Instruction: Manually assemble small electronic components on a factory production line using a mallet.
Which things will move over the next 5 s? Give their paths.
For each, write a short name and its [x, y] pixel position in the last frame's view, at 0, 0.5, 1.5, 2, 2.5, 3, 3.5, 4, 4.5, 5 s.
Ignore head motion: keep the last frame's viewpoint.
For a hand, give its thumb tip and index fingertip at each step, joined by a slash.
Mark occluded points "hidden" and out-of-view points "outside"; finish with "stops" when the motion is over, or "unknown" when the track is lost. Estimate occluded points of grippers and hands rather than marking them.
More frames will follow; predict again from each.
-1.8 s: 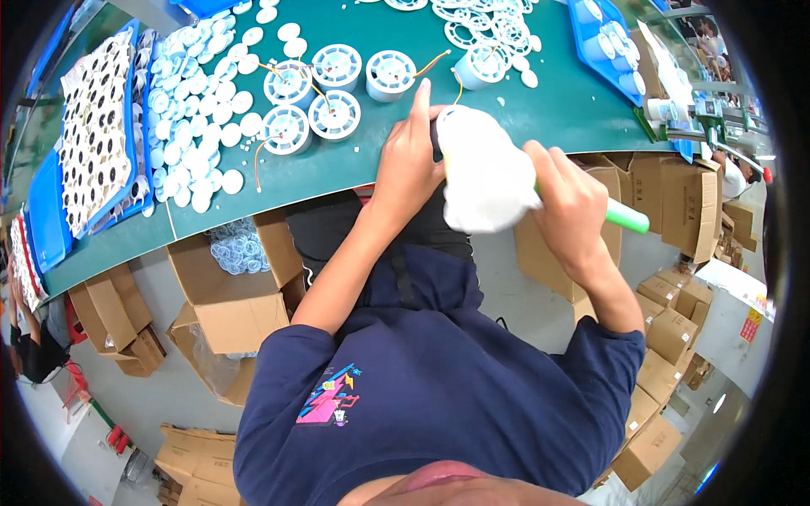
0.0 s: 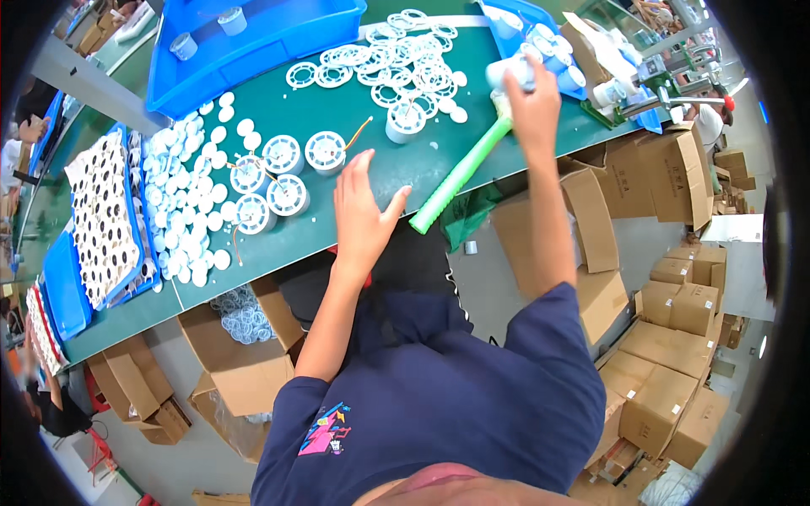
mallet with green handle and white wrapped head: [478, 152] [478, 152] [478, 152] [478, 152] [478, 152] [478, 152] [478, 152] [478, 152] [478, 152] [500, 151]
white cylindrical motor housing with wire: [509, 73] [532, 63] stops
white cylindrical motor housing with wire: [405, 121] [412, 140] [414, 156] stops
white plastic ring: hidden hidden [404, 94] [413, 107] [423, 141] [422, 151] stops
small white plastic disc: [458, 114] [464, 118] [434, 136] stops
left hand: [411, 192]/[375, 151] [424, 157]/[412, 122] [438, 174]/[408, 135] [436, 175]/[410, 136] [432, 176]/[411, 139] [428, 175]/[410, 139] [437, 174]/[406, 132] [432, 176]/[410, 134] [429, 175]/[408, 135] [441, 172]/[414, 135]
right hand: [492, 91]/[513, 65] [474, 109]/[477, 99] [407, 109]/[405, 97] [417, 124]/[419, 112] [428, 154]/[432, 129] [416, 168]/[425, 130] [413, 167]/[422, 133] [414, 167]/[420, 133] [414, 168]/[420, 133] [490, 140]/[528, 123]

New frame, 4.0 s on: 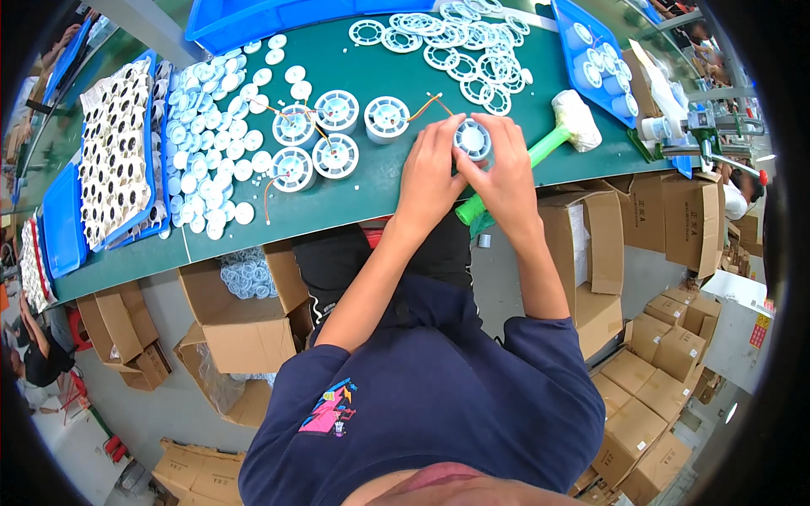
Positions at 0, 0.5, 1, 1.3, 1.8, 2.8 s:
mallet with green handle and white wrapped head: [540, 149] [540, 149] [542, 153] [576, 149] [564, 148] [558, 131]
left hand: [475, 164]/[462, 118] [472, 163]/[460, 118] [486, 163]/[466, 120] [487, 164]/[464, 114] [484, 166]/[463, 112] [480, 164]/[448, 107]
right hand: [461, 152]/[474, 119] [461, 153]/[475, 120] [534, 140]/[571, 131] [568, 157]/[585, 127] [556, 166]/[565, 141] [557, 136]/[560, 117]

